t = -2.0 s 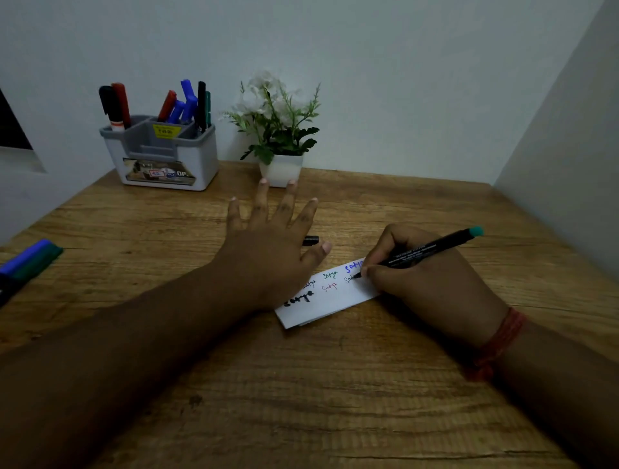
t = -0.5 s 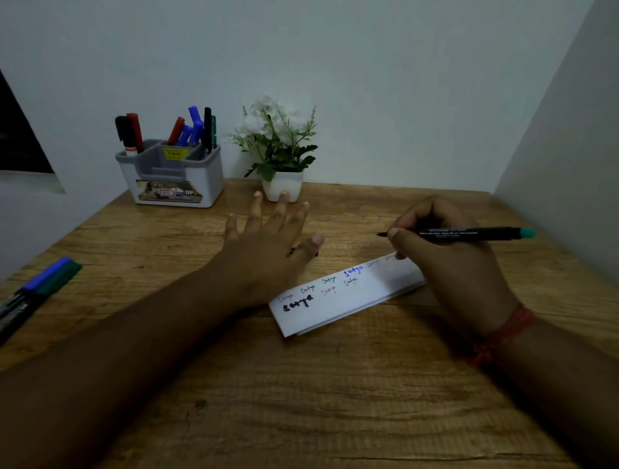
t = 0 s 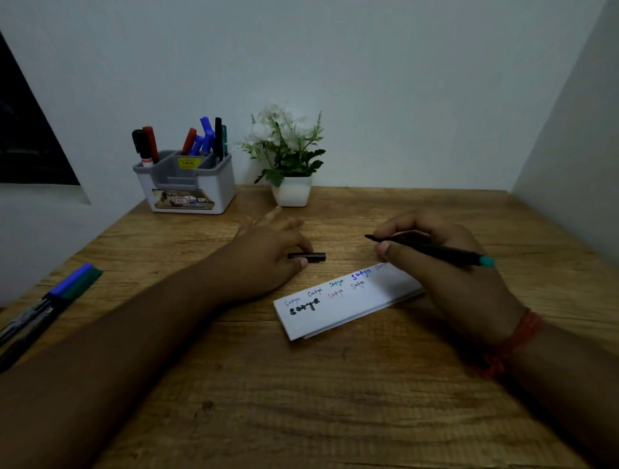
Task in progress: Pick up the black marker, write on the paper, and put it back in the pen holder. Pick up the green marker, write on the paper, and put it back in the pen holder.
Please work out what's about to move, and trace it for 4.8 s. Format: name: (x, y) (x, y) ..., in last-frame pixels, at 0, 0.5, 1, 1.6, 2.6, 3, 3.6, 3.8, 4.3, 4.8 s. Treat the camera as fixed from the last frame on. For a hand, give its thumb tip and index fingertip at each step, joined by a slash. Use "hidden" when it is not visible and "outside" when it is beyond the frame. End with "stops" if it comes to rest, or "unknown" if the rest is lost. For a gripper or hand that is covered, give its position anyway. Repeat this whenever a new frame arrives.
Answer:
black marker: (433, 251) (434, 245) (429, 249) (418, 242) (197, 125) (162, 131) hidden hidden hidden hidden
black marker cap: (309, 257) (325, 241) (335, 248) (350, 248) hidden hidden hidden hidden hidden hidden
green marker: (44, 324) (44, 324) (44, 324) (44, 324) (44, 324) (44, 324) (44, 324) (44, 324) (70, 319) (196, 253)
green marker cap: (82, 284) (82, 284) (82, 284) (82, 284) (82, 284) (82, 284) (82, 284) (82, 284) (106, 275) (210, 204)
left hand: (309, 260)/(316, 249) (321, 245)/(332, 234) (333, 252)/(343, 242) (350, 250)/(357, 242) (111, 226)/(100, 174) (91, 228)/(91, 190) (95, 237)/(99, 210) (91, 253)/(104, 241) (120, 272)/(105, 270) (216, 178)/(215, 207)
right hand: (383, 244)/(380, 235) (386, 240)/(379, 239) (379, 247)/(382, 246) (374, 249)/(377, 245) (205, 133)/(213, 127) (162, 124)/(164, 117) (168, 117)/(159, 92) (155, 137)/(149, 108) (212, 223)/(202, 195) (283, 285)/(262, 236)

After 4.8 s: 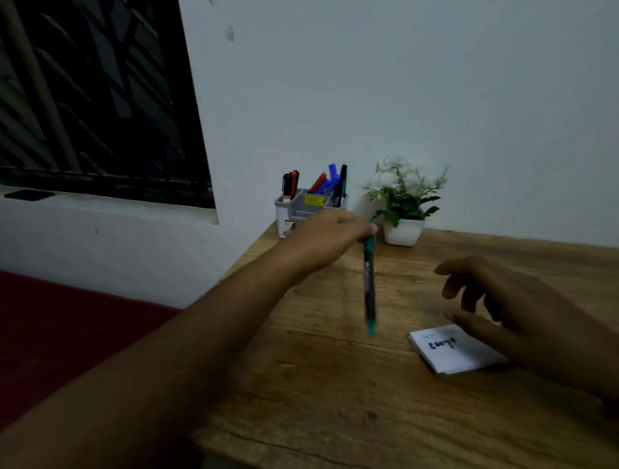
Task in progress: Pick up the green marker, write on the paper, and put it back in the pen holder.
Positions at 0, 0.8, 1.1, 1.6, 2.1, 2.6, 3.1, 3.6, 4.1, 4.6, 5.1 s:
green marker: (369, 283) (549, 285) outside (582, 274) outside (607, 319) (591, 317) (590, 315) (599, 312) stops
green marker cap: (369, 243) (466, 275) (409, 242) (443, 297) (447, 299) stops
left hand: (377, 221)/(366, 244) (458, 254)/(463, 276) (403, 227)/(410, 234) (445, 294)/(439, 280) (472, 282)/(452, 228) (482, 298)/(465, 243) stops
right hand: (452, 322)/(430, 276) (488, 274)/(495, 279) (564, 256)/(570, 268) (525, 256)/(529, 259) (546, 258)/(551, 251) (533, 326)/(537, 327) (524, 323)/(528, 327) (524, 323)/(531, 327) (531, 321)/(536, 325) stops

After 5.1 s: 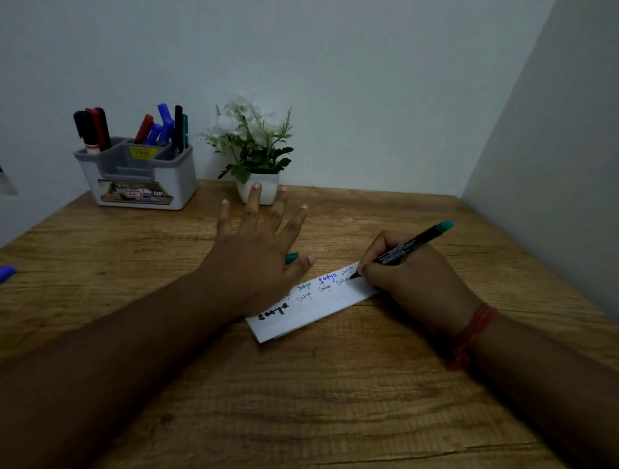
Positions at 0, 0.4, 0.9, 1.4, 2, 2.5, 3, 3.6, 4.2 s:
green marker: (404, 250) (444, 233) (418, 201) (398, 231) (388, 236) (377, 233) (316, 164) (140, 98) (116, 113)
green marker cap: (291, 257) (290, 258) (288, 259) (292, 242) (310, 243) (316, 238) (295, 208) hidden hidden
left hand: (313, 252)/(304, 199) (311, 240)/(299, 189) (283, 255)/(288, 228) (289, 246)/(297, 236) (308, 249)/(316, 236) (320, 240)/(327, 229) (250, 208)/(234, 150) (12, 217)/outside (13, 230)/(9, 178)
right hand: (363, 266)/(365, 269) (390, 229)/(392, 231) (372, 200)/(373, 191) (360, 233)/(356, 230) (345, 238)/(347, 237) (335, 236)/(338, 237) (299, 166)/(297, 179) (146, 93)/(158, 97) (125, 115)/(116, 107)

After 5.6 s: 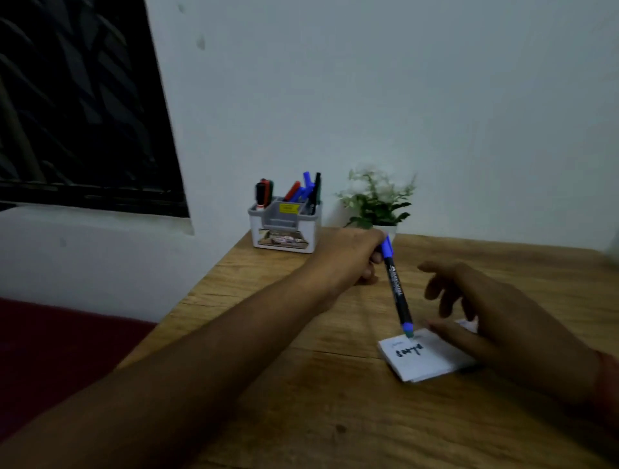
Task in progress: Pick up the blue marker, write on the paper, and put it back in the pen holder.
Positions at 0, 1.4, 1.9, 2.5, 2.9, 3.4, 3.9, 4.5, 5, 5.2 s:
blue marker: (396, 284) (534, 275) (542, 268) (571, 309) (570, 316) (566, 314) (566, 311) (569, 310) stops
blue marker cap: (386, 248) (413, 288) (421, 291) (432, 294) stops
left hand: (381, 231)/(387, 254) (411, 289)/(413, 281) (433, 273)/(416, 235) (450, 295)/(433, 241) (449, 299)/(432, 249) stops
right hand: (427, 328)/(413, 265) (498, 262)/(498, 263) (508, 257)/(490, 256) (515, 318)/(516, 320) (513, 323)/(516, 326) (514, 325)/(516, 328) (514, 321)/(518, 324) (518, 319)/(520, 324) stops

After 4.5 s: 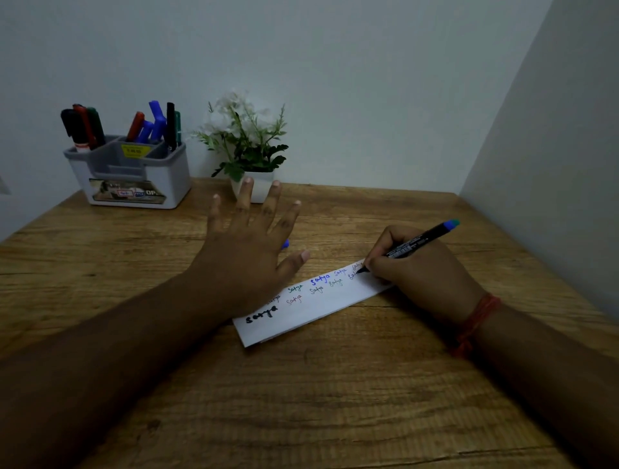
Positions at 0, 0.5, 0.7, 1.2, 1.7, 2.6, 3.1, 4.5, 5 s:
blue marker: (410, 246) (411, 244) (412, 243) (437, 229) (406, 248) (399, 244) (392, 209) (71, 116) (71, 116)
blue marker cap: (285, 244) (285, 244) (285, 244) (285, 244) (273, 248) (332, 246) (333, 227) (66, 100) (66, 100)
left hand: (306, 247)/(295, 195) (306, 247)/(295, 193) (306, 246)/(294, 194) (303, 238)/(295, 188) (275, 250)/(279, 242) (326, 250)/(335, 241) (335, 235)/(343, 227) (166, 216)/(152, 177) (186, 236)/(190, 187)
right hand: (372, 259)/(373, 264) (371, 258)/(374, 262) (372, 258)/(373, 263) (383, 230)/(386, 232) (365, 244)/(357, 236) (357, 248)/(362, 244) (356, 231)/(355, 217) (116, 105)/(94, 97) (254, 212)/(250, 193)

